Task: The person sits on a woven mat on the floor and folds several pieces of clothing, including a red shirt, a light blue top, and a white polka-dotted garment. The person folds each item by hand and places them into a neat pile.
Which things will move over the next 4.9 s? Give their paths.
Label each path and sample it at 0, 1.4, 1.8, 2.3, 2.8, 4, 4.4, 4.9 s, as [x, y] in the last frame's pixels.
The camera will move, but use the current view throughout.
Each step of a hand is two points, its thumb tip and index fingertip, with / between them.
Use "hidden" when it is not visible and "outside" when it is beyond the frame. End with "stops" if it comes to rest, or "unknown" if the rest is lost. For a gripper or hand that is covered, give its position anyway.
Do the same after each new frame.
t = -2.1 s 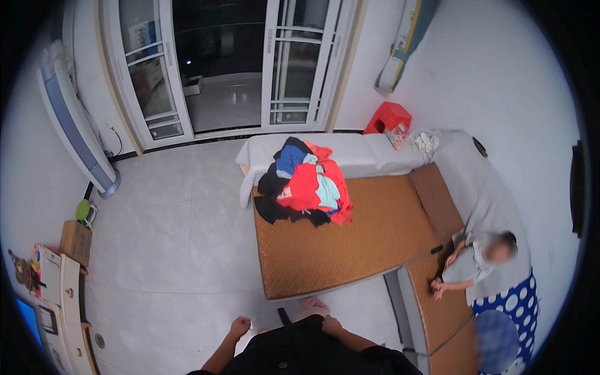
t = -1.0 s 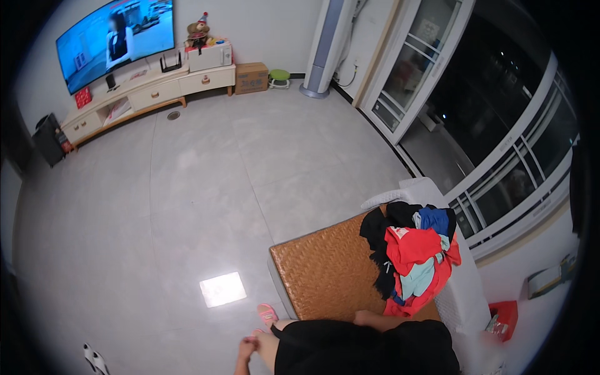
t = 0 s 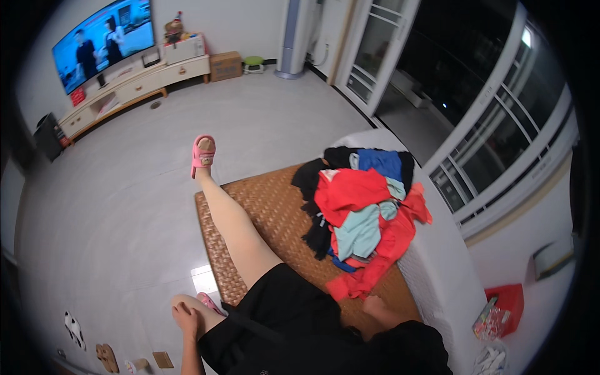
red underwear: [350, 192] [356, 188] [357, 187] [349, 219] [338, 225] [346, 195] [321, 192] [294, 139]
left hand: [192, 308]/[183, 302] [348, 206]/[350, 200] [354, 177]/[357, 183] [361, 209]/[369, 212] [340, 218]/[350, 219] [281, 191]/[287, 192] [277, 171]/[282, 173] [273, 121]/[277, 119]
right hand: [364, 307]/[369, 299] [363, 310]/[380, 309] [355, 310]/[378, 311] [365, 231]/[373, 223] [343, 230]/[352, 226] [355, 260]/[365, 259] [338, 232]/[348, 241] [314, 199]/[314, 193]

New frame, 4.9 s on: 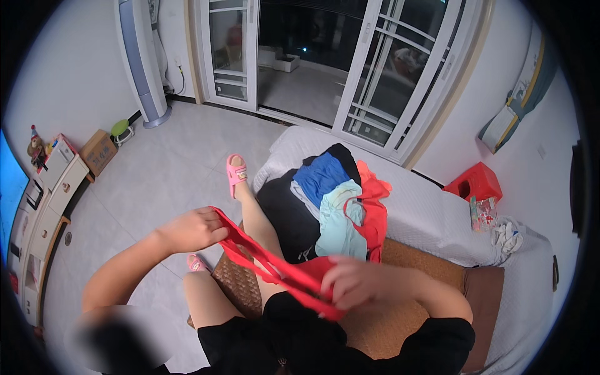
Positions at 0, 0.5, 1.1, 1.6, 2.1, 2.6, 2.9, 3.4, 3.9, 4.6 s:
red underwear: [279, 271] [287, 206] [288, 199] [311, 246] [317, 248] [295, 242] [298, 223] [303, 243] [316, 250] [320, 259]
left hand: [215, 237]/[217, 232] [214, 212]/[218, 205] [219, 187]/[214, 181] [254, 267]/[267, 248] [309, 267]/[309, 264] [286, 231]/[294, 226] [277, 221]/[284, 213] [271, 226]/[277, 226] [306, 250]/[310, 241] [276, 257]/[298, 257]
right hand: [351, 313]/[350, 312] [359, 201]/[364, 198] [366, 182]/[366, 173] [336, 215]/[329, 206] [343, 220]/[341, 214] [341, 217]/[330, 216] [316, 237]/[321, 218] [329, 233]/[334, 227] [335, 246]/[327, 219] [365, 250]/[358, 238]

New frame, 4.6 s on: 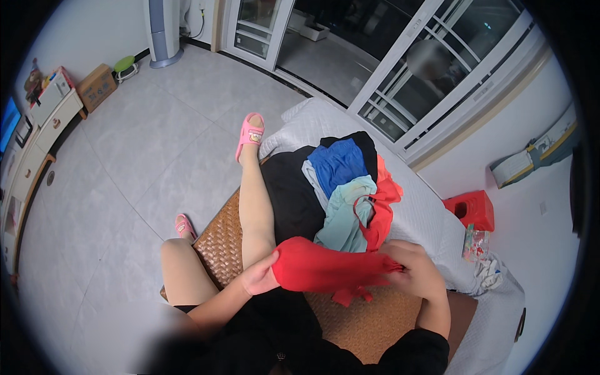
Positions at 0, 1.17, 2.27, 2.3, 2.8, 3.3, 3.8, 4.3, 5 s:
red underwear: [328, 266] [272, 272] [273, 260] [273, 259] [279, 250] [262, 250] [258, 253] [264, 274] [259, 271]
left hand: [275, 248]/[298, 251] [232, 240]/[233, 233] [265, 282]/[266, 271] [263, 279]/[262, 269] [266, 267]/[252, 247] [224, 257]/[220, 256] [233, 280]/[236, 275] [246, 271]/[244, 267] [222, 267]/[223, 264]
right hand: [384, 272]/[382, 258] [308, 272]/[304, 268] [303, 271]/[307, 262] [303, 268]/[307, 259] [301, 242]/[301, 241] [295, 239]/[296, 234] [299, 280]/[299, 276] [284, 276]/[288, 276] [289, 272]/[292, 271]

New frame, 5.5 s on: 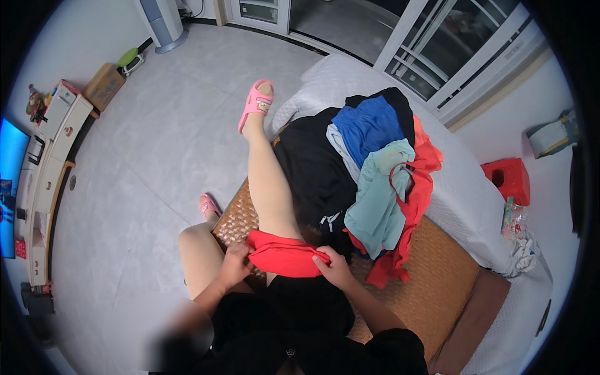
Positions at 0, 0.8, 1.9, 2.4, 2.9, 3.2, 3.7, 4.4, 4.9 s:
red underwear: [284, 256] [288, 258] [288, 263] [286, 264] [294, 266] [294, 266] [293, 262] [279, 266] [274, 270]
left hand: [252, 260]/[252, 251] [270, 246]/[266, 249] [290, 267]/[293, 255] [306, 289]/[316, 289] [280, 268]/[282, 252] [275, 262]/[272, 251] [292, 276]/[290, 263] [276, 274]/[278, 260] [257, 251]/[274, 249]
right hand: [315, 257]/[317, 252] [312, 251]/[313, 247] [313, 273]/[322, 262] [312, 267]/[315, 264] [317, 267]/[320, 263] [317, 266]/[320, 263] [320, 259]/[323, 246] [279, 259]/[272, 251] [282, 308]/[264, 308]

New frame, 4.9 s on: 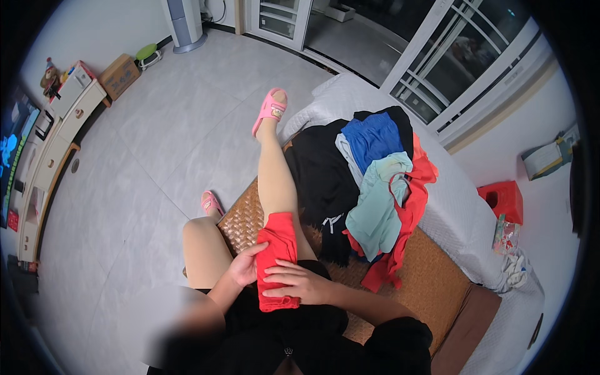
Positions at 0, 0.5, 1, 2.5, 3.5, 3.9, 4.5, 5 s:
red underwear: [278, 260] [288, 259] [290, 255] [289, 271] [291, 251] [284, 253] [293, 255] [293, 253]
left hand: [262, 242]/[278, 242] [283, 245]/[287, 223] [291, 234]/[291, 224] [285, 271]/[293, 262] [272, 265]/[285, 253] [270, 252]/[272, 244] [281, 267]/[289, 248] [284, 260]/[295, 246]
right hand: [284, 296]/[267, 293] [301, 298]/[289, 292] [292, 291]/[287, 286] [297, 297]/[289, 287] [296, 248]/[298, 238] [294, 250]/[293, 239] [301, 234]/[301, 217] [308, 245]/[303, 233]

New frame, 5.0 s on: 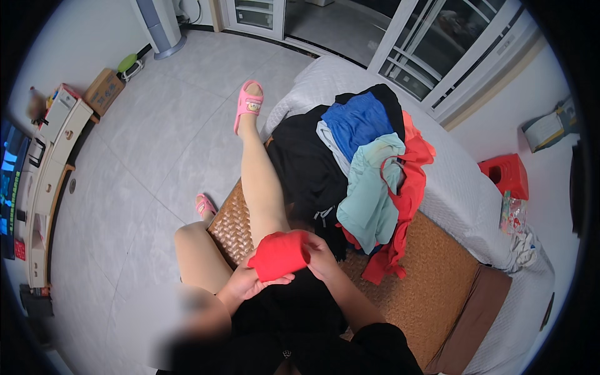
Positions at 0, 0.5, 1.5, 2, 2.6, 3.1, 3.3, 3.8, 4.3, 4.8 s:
red underwear: [279, 255] [275, 267] [282, 273] [278, 266] [284, 271] [283, 274] [283, 274] [284, 271] [285, 277] [286, 284]
left hand: [269, 265]/[281, 248] [256, 242]/[272, 240] [276, 281]/[285, 269] [274, 267]/[278, 257] [278, 267]/[283, 255] [277, 278]/[285, 271] [276, 275]/[283, 267] [274, 264]/[281, 251] [278, 265]/[275, 251] [284, 278]/[278, 260]
right hand: [295, 245]/[289, 233] [296, 295]/[288, 285] [295, 292]/[289, 289] [285, 272]/[285, 259] [298, 298]/[293, 292] stops

